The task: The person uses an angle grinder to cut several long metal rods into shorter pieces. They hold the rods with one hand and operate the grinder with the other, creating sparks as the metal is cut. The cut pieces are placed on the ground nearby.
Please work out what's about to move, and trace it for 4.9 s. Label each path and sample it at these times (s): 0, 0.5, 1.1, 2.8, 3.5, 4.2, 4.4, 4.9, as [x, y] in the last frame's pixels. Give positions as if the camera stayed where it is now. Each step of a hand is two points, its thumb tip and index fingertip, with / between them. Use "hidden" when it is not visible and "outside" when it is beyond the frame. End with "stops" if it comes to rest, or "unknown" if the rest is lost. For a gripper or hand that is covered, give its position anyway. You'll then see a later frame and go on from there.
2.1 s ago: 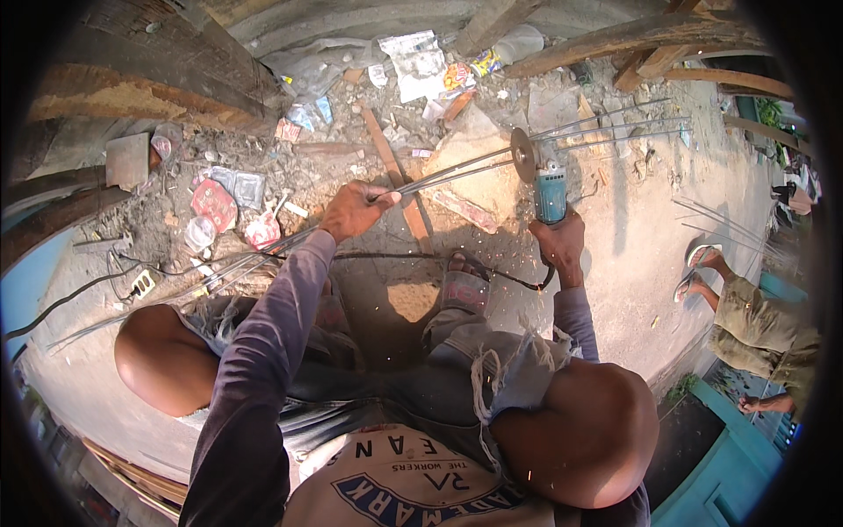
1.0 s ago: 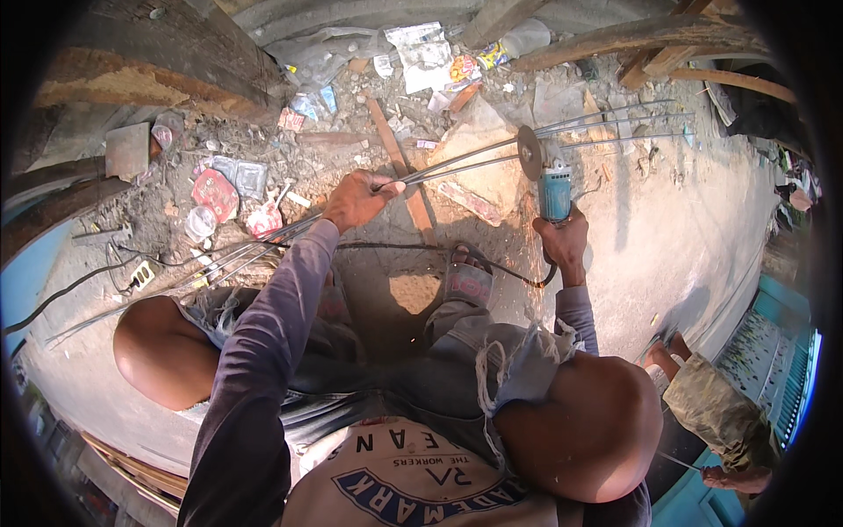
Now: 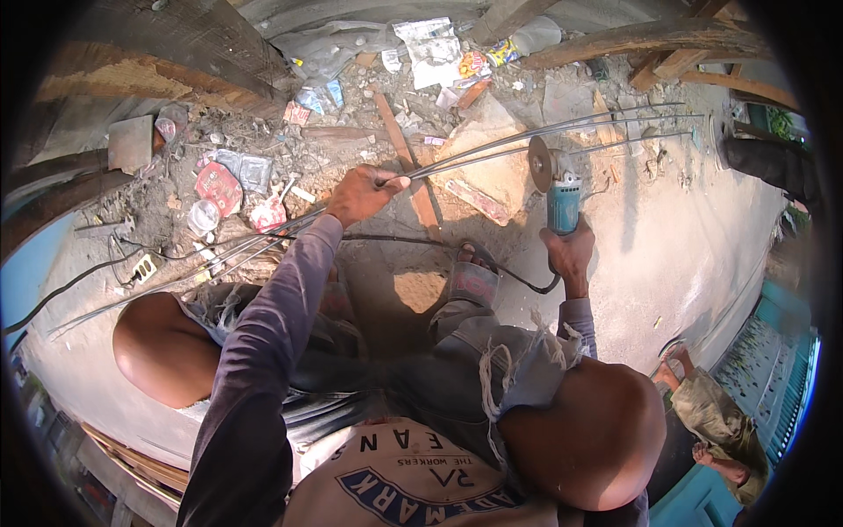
teal angle grinder: [561, 200] [557, 175] [559, 177] [555, 175] [557, 176] [577, 188] [590, 215] [582, 255]
bundle of long metal rods: [393, 180] [385, 179] [385, 179] [385, 178] [385, 183] [382, 181] [371, 185] [338, 188]
left hand: [403, 180]/[392, 184] [397, 183]/[388, 187] [398, 182]/[389, 187] [397, 181]/[387, 186] [397, 185]/[388, 186] [394, 183]/[385, 183] [381, 186]/[368, 179] [342, 193]/[324, 198]
right hand: [544, 225]/[557, 217] [545, 207]/[558, 200] [545, 207]/[558, 199] [541, 209]/[553, 201] [541, 211]/[554, 201] [555, 221]/[562, 218] [560, 241]/[566, 239] [551, 270]/[557, 270]

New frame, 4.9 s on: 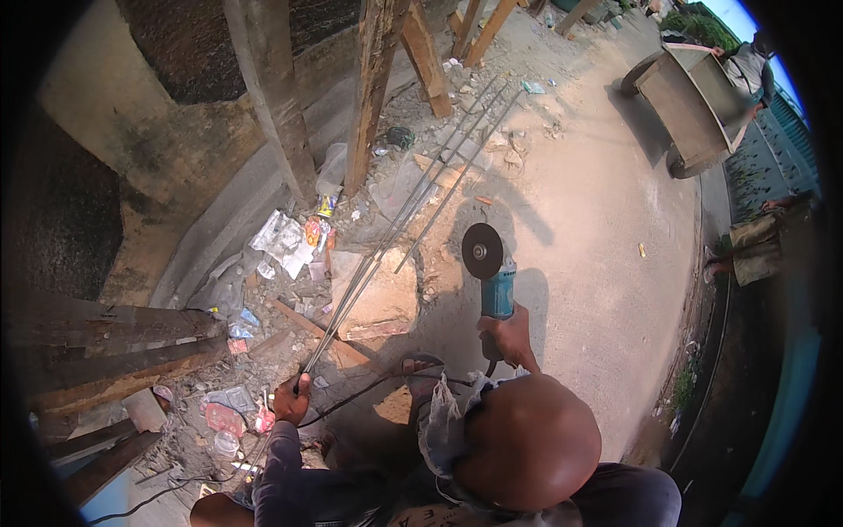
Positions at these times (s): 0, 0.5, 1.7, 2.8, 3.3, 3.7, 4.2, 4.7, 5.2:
teal angle grinder: [497, 287] [473, 278] [445, 294] [483, 294] [492, 302] [523, 304] [511, 293] [488, 299] [495, 309]
bundle of long metal rods: [306, 373] [297, 362] [265, 363] [357, 243] [255, 385] [297, 361] [302, 370] [317, 336] [312, 348]
left hand: [308, 375]/[303, 384] [296, 380]/[291, 385] [265, 386]/[258, 389] [421, 168]/[390, 157] [254, 394]/[238, 365] [310, 365]/[302, 358] [309, 374]/[306, 371] [325, 332]/[316, 333] [319, 345]/[311, 335]
right hand: [481, 321]/[489, 315] [463, 322]/[473, 307] [435, 335]/[446, 322] [463, 324]/[469, 322] [467, 333]/[473, 331] [499, 359]/[505, 357] [478, 330]/[482, 331] [462, 319]/[470, 319] [469, 331]/[477, 330]

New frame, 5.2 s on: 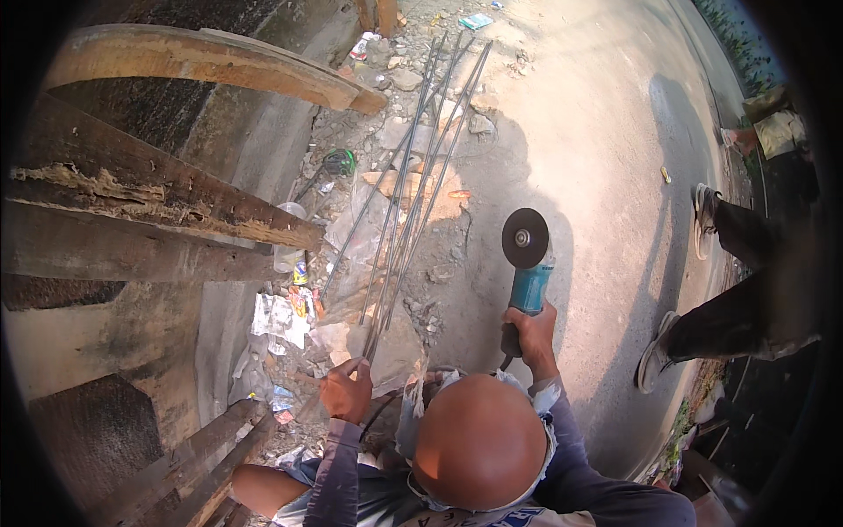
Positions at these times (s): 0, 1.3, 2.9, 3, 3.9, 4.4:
teal angle grinder: [529, 279] [535, 281] [550, 288] [545, 288] [535, 288] [535, 289]
bundle of long metal rods: [364, 361] [371, 312] [356, 382] [356, 382] [380, 333] [372, 360]
left hand: [367, 365]/[357, 357] [412, 258]/[411, 248] [373, 233]/[373, 242] [373, 235]/[376, 241] [399, 251]/[398, 255] [399, 255]/[393, 250]
right hand: [508, 312]/[516, 306] [516, 313]/[523, 308] [527, 317]/[531, 315] [523, 316]/[526, 314] [512, 320]/[518, 317] [512, 320]/[518, 315]

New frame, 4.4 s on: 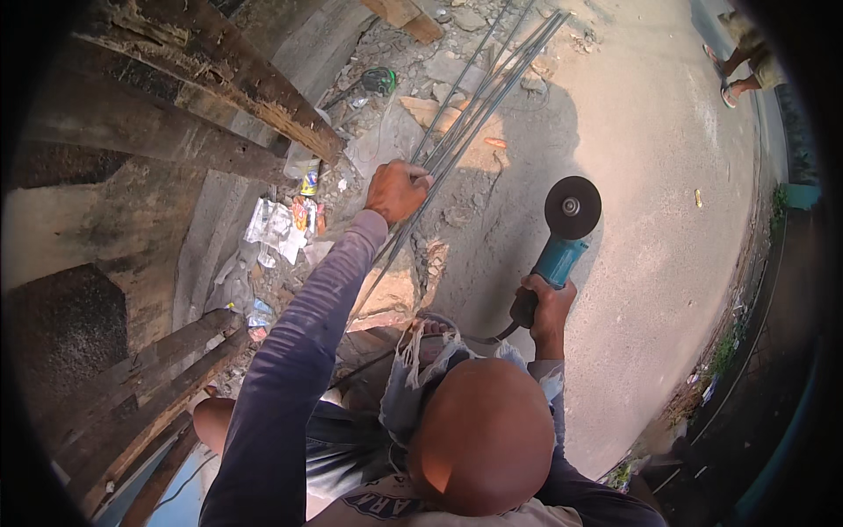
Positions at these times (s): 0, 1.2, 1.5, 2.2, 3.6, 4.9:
teal angle grinder: [560, 253] [458, 262] [452, 255] stops
bundle of long metal rods: [371, 283] [342, 318] [339, 320] [339, 316] [337, 318] [330, 328]
left hand: [427, 179]/[421, 174] [379, 299]/[363, 279] [378, 297]/[375, 285] stops
right hand: [529, 277]/[535, 275] [464, 300]/[474, 277] [463, 299]/[476, 269] [462, 302]/[478, 271] [455, 300]/[472, 268] [456, 298]/[474, 273]

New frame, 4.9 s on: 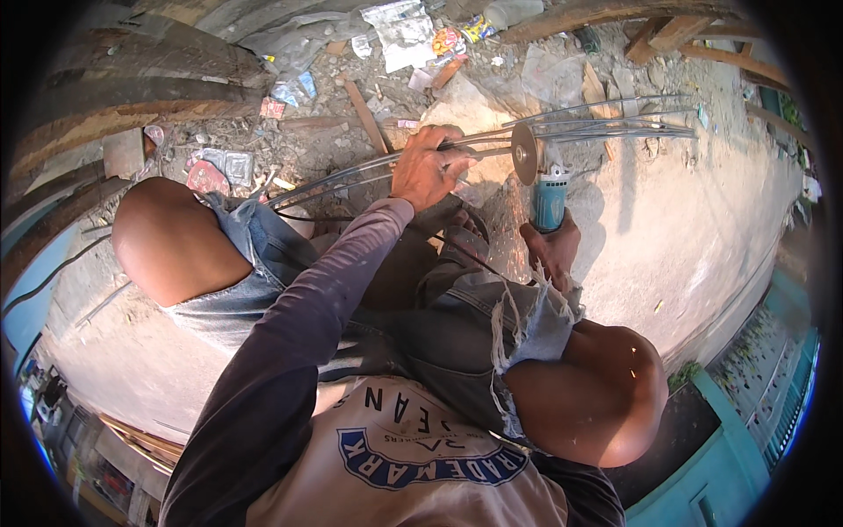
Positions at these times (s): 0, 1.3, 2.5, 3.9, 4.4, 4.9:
teal angle grinder: [548, 192] [549, 184] [541, 186] [548, 207] [532, 195] [530, 176]
bundle of long metal rods: [402, 158] [381, 168] [388, 161] [385, 160] [393, 156] [386, 159]
left hand: [468, 165]/[467, 157] [473, 166]/[472, 159] [462, 165]/[463, 157] [456, 158]/[452, 151] [446, 154]/[440, 142] [447, 153]/[444, 139]
right hand: [527, 224]/[544, 218] [531, 218]/[545, 208] [520, 221]/[539, 212] [524, 236]/[541, 232] [515, 227]/[531, 220] [509, 211]/[532, 204]

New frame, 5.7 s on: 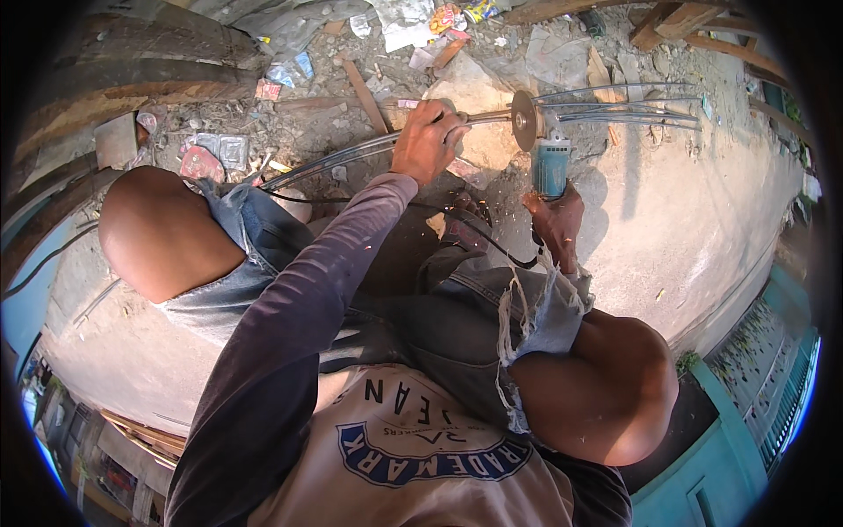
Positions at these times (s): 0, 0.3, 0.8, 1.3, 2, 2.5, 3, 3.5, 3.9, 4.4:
bundle of long metal rods: [402, 137] [401, 133] [415, 119] [423, 115] [415, 110] [420, 112] [418, 111] [417, 113] [421, 109] [393, 127]
left hand: [463, 132]/[463, 123] [460, 127]/[461, 115] [463, 130]/[458, 108] [464, 126]/[455, 112] [459, 118]/[458, 111] [469, 119]/[462, 111] [467, 118]/[462, 110] [467, 119]/[462, 110] [470, 115]/[464, 107] [481, 114]/[469, 108]

